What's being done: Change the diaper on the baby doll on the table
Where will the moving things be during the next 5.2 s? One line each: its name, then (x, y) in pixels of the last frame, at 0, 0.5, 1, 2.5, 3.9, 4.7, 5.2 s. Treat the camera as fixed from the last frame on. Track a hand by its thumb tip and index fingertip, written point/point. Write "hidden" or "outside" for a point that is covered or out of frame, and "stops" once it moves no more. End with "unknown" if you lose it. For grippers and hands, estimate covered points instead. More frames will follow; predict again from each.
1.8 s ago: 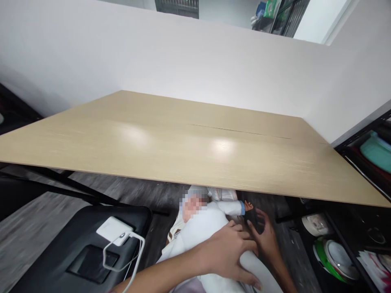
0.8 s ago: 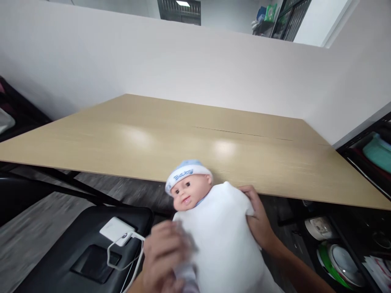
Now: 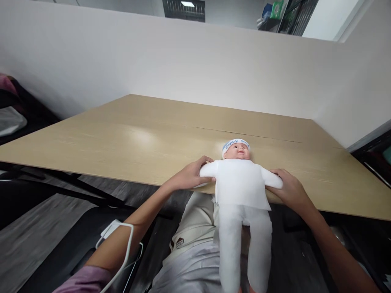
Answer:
baby doll in white outfit: (243, 199) (234, 182) (231, 147) (232, 134) stops
white disposable diaper: hidden hidden hidden hidden (229, 227) (226, 223) (227, 213)
left hand: (215, 180)/(213, 165) (209, 168)/(204, 158) (212, 139)/(204, 136) unknown
right hand: (266, 182)/(268, 176) (265, 176)/(264, 169) (249, 145)/(253, 143) (247, 226)/(241, 225) (238, 237)/(240, 226) (221, 201)/(220, 183) (222, 201)/(219, 184)

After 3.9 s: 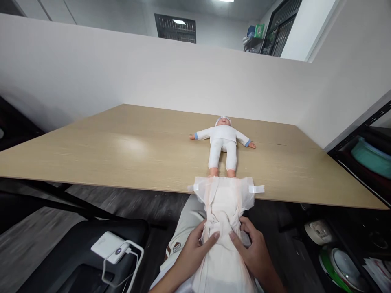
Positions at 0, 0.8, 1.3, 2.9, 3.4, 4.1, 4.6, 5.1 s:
baby doll in white outfit: (223, 139) (223, 139) (223, 139) (218, 123) (221, 126) (222, 137) stops
white disposable diaper: (224, 224) (221, 221) (221, 211) hidden (221, 157) stops
left hand: (219, 233)/(220, 222) (211, 227)/(211, 226) (213, 171)/(232, 167) (233, 134)/(236, 124) (235, 143)/(238, 134) (204, 164)/(214, 156) (194, 165)/(214, 160) (205, 161)/(214, 161)
right hand: (231, 232)/(234, 222) (216, 202)/(214, 185) (216, 201)/(213, 185) unknown

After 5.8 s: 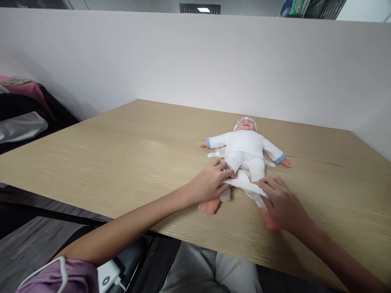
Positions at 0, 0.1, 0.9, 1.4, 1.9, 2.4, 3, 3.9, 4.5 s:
white disposable diaper: (244, 180) (244, 175) (244, 159) (247, 164) (245, 167) (244, 167) (245, 162) (240, 164) (244, 165)
left hand: (231, 184)/(232, 181) (234, 173)/(235, 172) (237, 140)/(233, 145) (254, 145)/(253, 143) (264, 161)/(261, 152) (259, 161)/(260, 152) (231, 149)/(235, 143) (223, 144)/(214, 152) (237, 146)/(233, 147)
right hand: (262, 191)/(252, 188) (262, 180)/(256, 182) (264, 157)/(265, 162) (269, 166)/(274, 170) (273, 162)/(279, 172) (253, 147)/(257, 153) (260, 169)/(255, 152) (233, 150)/(242, 153) (237, 145)/(244, 152)

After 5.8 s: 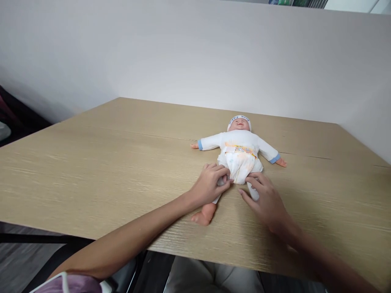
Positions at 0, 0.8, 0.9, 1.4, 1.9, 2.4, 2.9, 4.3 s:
baby doll in white outfit: (239, 153) (239, 153) (239, 153) (239, 153) (239, 153) (239, 156) (238, 157) outside
white disposable diaper: (240, 164) (239, 165) (238, 166) (239, 168) (239, 166) (240, 166) (238, 168) outside
left hand: (232, 182)/(228, 183) (231, 177)/(224, 171) (230, 177)/(223, 169) (232, 176)/(224, 178) (233, 174)/(228, 174) (218, 152)/(216, 147) (219, 147)/(212, 143) outside
right hand: (242, 190)/(242, 185) (243, 181)/(251, 178) (244, 180)/(252, 179) (247, 179)/(250, 182) (247, 178)/(248, 181) (262, 158)/(264, 153) (258, 152)/(257, 149) outside/(245, 287)

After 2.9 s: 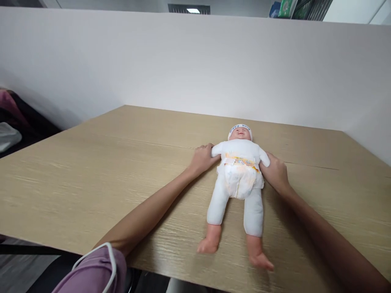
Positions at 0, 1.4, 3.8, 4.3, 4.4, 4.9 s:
baby doll in white outfit: (240, 167) outside outside outside outside outside
white disposable diaper: (240, 177) outside hidden hidden hidden hidden
left hand: (221, 155)/(214, 151) outside outside outside outside outside
right hand: (261, 161)/(259, 157) outside unknown

